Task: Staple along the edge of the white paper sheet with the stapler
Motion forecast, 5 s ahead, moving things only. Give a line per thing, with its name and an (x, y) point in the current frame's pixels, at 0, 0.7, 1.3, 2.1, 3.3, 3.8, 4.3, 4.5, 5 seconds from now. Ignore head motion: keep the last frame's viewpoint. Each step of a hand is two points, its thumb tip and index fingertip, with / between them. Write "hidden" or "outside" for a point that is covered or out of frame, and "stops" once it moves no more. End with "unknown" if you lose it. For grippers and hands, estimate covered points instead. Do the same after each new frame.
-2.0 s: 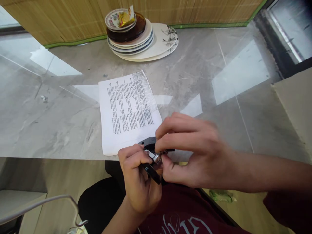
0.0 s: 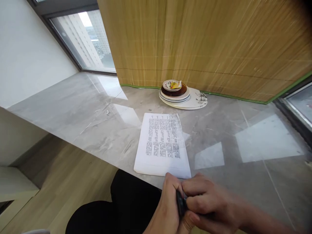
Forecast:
black stapler: (181, 203) (188, 209) (179, 195) (184, 205) (185, 192) (173, 201) (130, 185) (125, 173) (133, 167)
left hand: (200, 220)/(185, 200) (206, 227)/(190, 205) (193, 215)/(178, 199) (175, 199)/(175, 182) (185, 194)/(188, 172) (177, 203)/(184, 188) (133, 185)/(128, 190) (128, 174)/(123, 181) (136, 166)/(139, 172)
right hand: (193, 221)/(200, 223) (198, 220)/(220, 220) (184, 200)/(182, 192) (192, 204)/(177, 178) (185, 202)/(185, 197) (176, 203)/(170, 205) (121, 199)/(126, 185) (116, 190)/(123, 173) (150, 110)/(147, 111)

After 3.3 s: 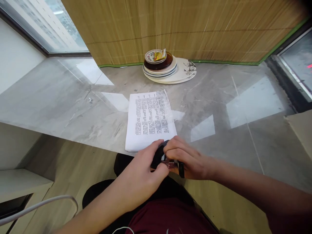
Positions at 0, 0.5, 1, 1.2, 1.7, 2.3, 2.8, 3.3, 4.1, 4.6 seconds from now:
black stapler: (167, 160) (155, 169) (112, 164) (106, 155) (116, 148) (119, 149) (129, 149) (136, 151) (144, 145) (151, 138)
left hand: (167, 162)/(172, 143) (158, 170)/(166, 157) (115, 164)/(113, 168) (110, 155)/(106, 162) (117, 147)/(123, 152) (121, 153)/(115, 156) (135, 152)/(129, 150) (141, 147)/(140, 153) (132, 135)/(141, 150) (148, 133)/(146, 144)
right hand: (167, 168)/(166, 164) (158, 171)/(151, 173) (105, 177)/(109, 165) (98, 171)/(106, 156) (134, 91)/(130, 92) (131, 94)/(133, 96) (142, 128)/(140, 126) (139, 148)/(142, 147) (142, 153)/(146, 146) (139, 151)/(145, 140)

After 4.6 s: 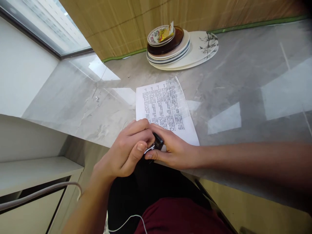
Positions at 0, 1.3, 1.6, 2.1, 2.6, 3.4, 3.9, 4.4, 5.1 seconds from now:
black stapler: (154, 144) (160, 146) (154, 146) (158, 192) (171, 142) (176, 132) (178, 119) (172, 119) (169, 126)
left hand: (147, 142)/(149, 152) (152, 150)/(153, 158) (143, 142)/(147, 143) (147, 203)/(159, 167) (173, 143)/(169, 137) (175, 131)/(174, 122) (187, 133)/(187, 130) (162, 110)/(165, 112) (151, 116)/(157, 120)
right hand: (141, 160)/(149, 145) (143, 161)/(148, 148) (143, 159)/(154, 147) (156, 197)/(149, 189) (189, 126)/(178, 128) (195, 112)/(202, 109) (193, 137)/(197, 128) (177, 132)/(186, 120) (185, 129)/(177, 121)

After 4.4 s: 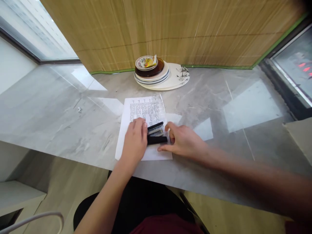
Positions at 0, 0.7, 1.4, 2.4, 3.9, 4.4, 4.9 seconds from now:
black stapler: (155, 134) (152, 140) (158, 144) (156, 150) (152, 141) (148, 142) (150, 148)
left hand: (146, 125)/(148, 127) (135, 131)/(140, 135) (152, 126)/(154, 128) (146, 136)/(149, 141) (138, 143)/(145, 141) (148, 148)/(151, 147) (143, 142)/(147, 138)
right hand: (159, 145)/(167, 135) (165, 143)/(159, 136) (160, 141)/(159, 158) (156, 147)/(166, 162) (154, 146)/(159, 151) (152, 152)/(162, 156) (153, 155)/(163, 160)

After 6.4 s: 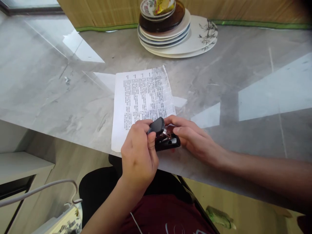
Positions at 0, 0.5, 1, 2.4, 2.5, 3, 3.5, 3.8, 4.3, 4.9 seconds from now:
black stapler: (162, 135) (166, 133) (164, 135) (167, 124) (167, 124) (168, 125) (169, 126) (167, 127) (161, 124) (161, 126)
left hand: (152, 131)/(156, 130) (166, 139)/(168, 138) (167, 142)/(169, 143) (160, 112)/(163, 106) (160, 112)/(163, 107) (165, 111)/(166, 111) (162, 113)/(163, 116) (158, 110)/(162, 113) (147, 99)/(151, 105) (148, 104)/(153, 110)
right hand: (169, 130)/(166, 134) (168, 131)/(172, 144) (166, 133)/(171, 144) (164, 121)/(169, 133) (164, 121)/(169, 134) (166, 122)/(171, 135) (164, 124)/(173, 138) (165, 125)/(172, 137) (169, 118)/(171, 130) (191, 132)/(186, 147)

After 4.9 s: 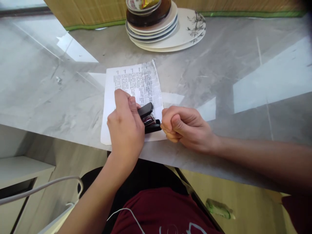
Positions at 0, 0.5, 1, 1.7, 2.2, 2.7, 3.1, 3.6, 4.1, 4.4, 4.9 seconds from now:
black stapler: (148, 118) (149, 119) (147, 133) (165, 195) (160, 159) (161, 125) (161, 124) (161, 119) (153, 113) (147, 113) (172, 111)
small strip of staples: hidden hidden hidden hidden hidden (134, 142) (134, 136) (108, 119) (96, 110) stops
left hand: (133, 97)/(139, 103) (137, 99)/(143, 103) (124, 99)/(135, 108) (143, 124)/(154, 141) (105, 113)/(128, 125) (127, 146)/(135, 157) (130, 143)/(137, 147) (97, 112)/(102, 115) (92, 110)/(94, 108) (132, 130)/(122, 104) (151, 131)/(139, 111)
right hand: (171, 120)/(170, 136) (169, 120)/(170, 136) (172, 108)/(169, 115) (160, 126)/(149, 116) (156, 157)/(151, 133) (166, 120)/(160, 110) (166, 119)/(158, 111) (166, 114)/(153, 113) (168, 122)/(154, 106) (160, 124)/(156, 125) (169, 120)/(169, 111)

